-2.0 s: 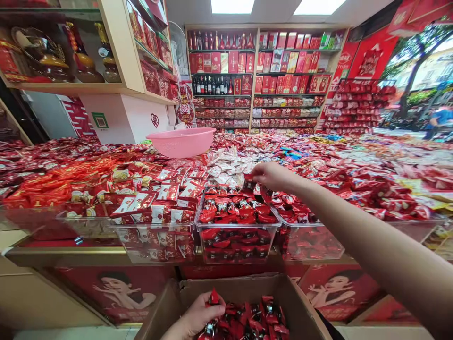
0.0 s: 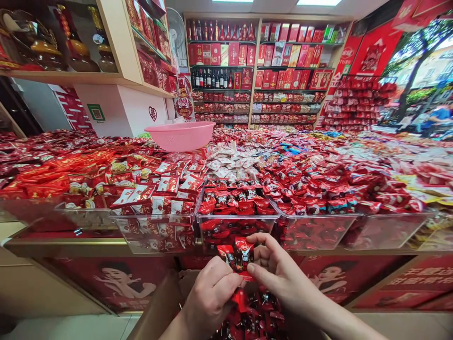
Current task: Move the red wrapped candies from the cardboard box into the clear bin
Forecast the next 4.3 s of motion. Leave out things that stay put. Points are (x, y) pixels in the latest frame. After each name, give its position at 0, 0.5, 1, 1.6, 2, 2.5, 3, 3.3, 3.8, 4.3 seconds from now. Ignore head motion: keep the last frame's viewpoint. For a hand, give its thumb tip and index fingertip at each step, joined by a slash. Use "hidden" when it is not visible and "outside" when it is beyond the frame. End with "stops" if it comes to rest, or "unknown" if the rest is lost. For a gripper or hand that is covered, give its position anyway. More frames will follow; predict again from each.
bunch of red wrapped candies: (226, 255) (215, 290) (218, 292) (215, 290) (217, 289) (216, 288) (216, 288) (217, 287) (219, 293) (217, 294)
red wrapped candy: (243, 252) (247, 180) (239, 189) hidden hidden hidden hidden hidden hidden hidden
red wrapped candy: hidden hidden hidden hidden (235, 294) (239, 280) (238, 281) (240, 278) (235, 276) (236, 189)
left hand: (238, 288)/(246, 285) (227, 286)/(222, 292) (231, 288)/(225, 294) (229, 290)/(221, 294) (230, 288)/(226, 287) (229, 289)/(223, 294) (230, 291)/(223, 294) (231, 288)/(224, 296) (233, 293)/(226, 299) (229, 292)/(224, 299)
right hand: (249, 267)/(248, 246) (248, 186)/(245, 176) (239, 190)/(240, 191) (229, 333)/(221, 300) (233, 304)/(235, 300) (236, 283)/(240, 286) (236, 286)/(239, 289) (237, 282)/(240, 283) (238, 286)/(245, 277) (243, 196)/(238, 180)

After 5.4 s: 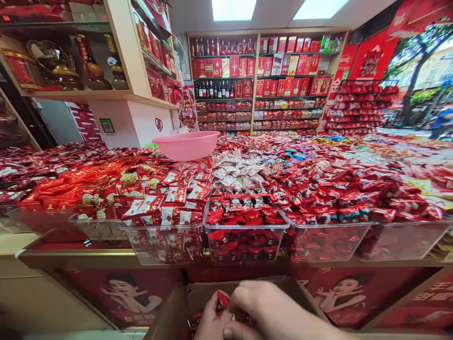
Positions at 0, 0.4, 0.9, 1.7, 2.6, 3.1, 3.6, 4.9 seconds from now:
bunch of red wrapped candies: (222, 301) (224, 299) (217, 295) (219, 301) (220, 303) (225, 306) (231, 309) (231, 306)
red wrapped candy: hidden (241, 316) (238, 299) (250, 299) (268, 215) (268, 214) hidden hidden
red wrapped candy: hidden hidden hidden hidden hidden hidden (245, 302) (259, 199)
left hand: (235, 299)/(230, 305) (235, 298)/(232, 299) (231, 291)/(225, 294) (233, 295)/(231, 297) (235, 298)/(232, 302) (236, 313)/(232, 299) (249, 323)/(243, 309) (233, 322)/(237, 284)
right hand: (227, 327)/(232, 317) (235, 331)/(235, 318) (242, 309)/(240, 303) (249, 310)/(248, 301) (275, 218)/(273, 221) (272, 216)/(281, 227) (244, 300)/(245, 305) (260, 193)/(255, 192)

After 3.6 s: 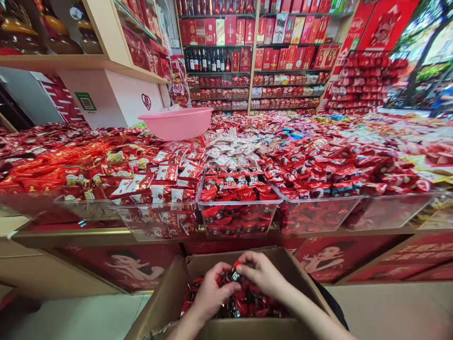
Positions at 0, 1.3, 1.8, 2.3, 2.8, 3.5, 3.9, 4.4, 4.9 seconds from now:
red wrapped candy: (236, 272) (251, 177) (223, 186) (221, 178) hidden hidden hidden hidden hidden
left hand: (239, 288)/(234, 277) (225, 288)/(229, 257) (235, 292)/(233, 263) (238, 293)/(235, 265) (231, 291)/(231, 262) (232, 289)/(233, 263) (231, 292)/(235, 267) (232, 292)/(236, 267) (232, 293)/(237, 272)
right hand: (235, 270)/(236, 274) (252, 171)/(247, 171) (222, 181)/(218, 183) (221, 172)/(218, 174) (215, 161)/(213, 162) (211, 166)/(210, 165) (206, 169)/(207, 169) (213, 163)/(209, 163) (205, 165)/(206, 166)

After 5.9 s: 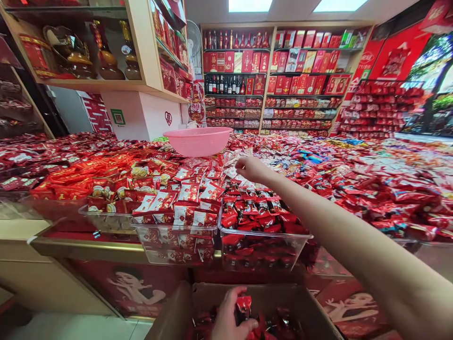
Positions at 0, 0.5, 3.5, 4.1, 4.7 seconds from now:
bunch of red wrapped candies: (243, 307) (256, 305) hidden hidden hidden
bunch of red wrapped candies: hidden hidden (238, 293) (256, 309) (252, 305)
left hand: (251, 324)/(247, 289) (256, 301)/(253, 292) (247, 308)/(249, 298) (270, 311)/(264, 294) (262, 321)/(255, 281)
right hand: (238, 172)/(236, 172) (271, 319)/(269, 312) unknown

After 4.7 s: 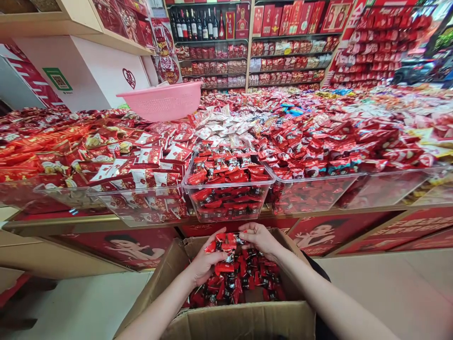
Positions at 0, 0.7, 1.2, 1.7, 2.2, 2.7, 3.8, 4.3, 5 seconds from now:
bunch of red wrapped candies: (222, 247) (213, 254) (217, 256) (213, 261) (213, 259) (215, 258) (210, 230) (211, 235) (203, 246)
red wrapped candy: (241, 240) (232, 244) (234, 239) (250, 255) (235, 136) (237, 147) hidden hidden hidden
red wrapped candy: hidden hidden hidden hidden hidden hidden (230, 229) (231, 235) (231, 239)
left hand: (228, 257)/(226, 230) (225, 253)/(221, 248) (224, 265)/(228, 248) (220, 272)/(225, 255) (219, 272)/(222, 254) (217, 270)/(222, 251) (226, 240)/(222, 223) (226, 232)/(219, 221) (220, 250)/(213, 234)
right hand: (240, 235)/(240, 230) (238, 245)/(237, 244) (236, 249)/(237, 245) (256, 257)/(244, 250) (237, 136)/(246, 140) (240, 145)/(241, 144) (226, 256)/(227, 238) (231, 254)/(233, 238) (237, 244)/(232, 242)

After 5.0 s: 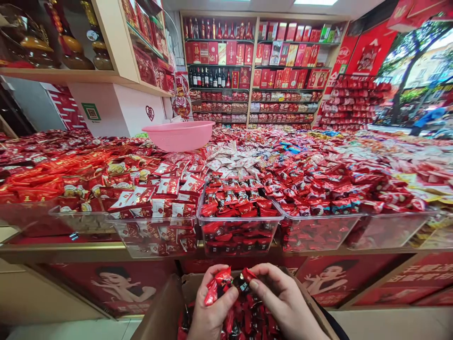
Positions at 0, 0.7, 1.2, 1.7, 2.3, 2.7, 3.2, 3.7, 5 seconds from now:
bunch of red wrapped candies: (218, 284) (205, 294) (210, 290) (226, 282) (221, 284) (221, 291) (222, 291) (220, 288) (246, 298)
red wrapped candy: (248, 278) (223, 169) hidden hidden hidden hidden hidden hidden hidden
red wrapped candy: hidden hidden hidden hidden (269, 202) (263, 190) hidden hidden hidden
left hand: (237, 291)/(227, 270) (216, 289)/(210, 282) (218, 283)/(217, 277) (229, 283)/(230, 267) (230, 281)/(219, 265) (231, 286)/(219, 275) (233, 285)/(221, 274) (230, 284)/(219, 274) (258, 290)/(246, 256)
right hand: (254, 284)/(248, 281) (226, 167)/(226, 168) (223, 171)/(221, 173) (239, 310)/(230, 303) (275, 210)/(264, 208) (270, 195)/(264, 187) (269, 189)/(271, 184) (280, 160)/(270, 155) (257, 272)/(248, 266)

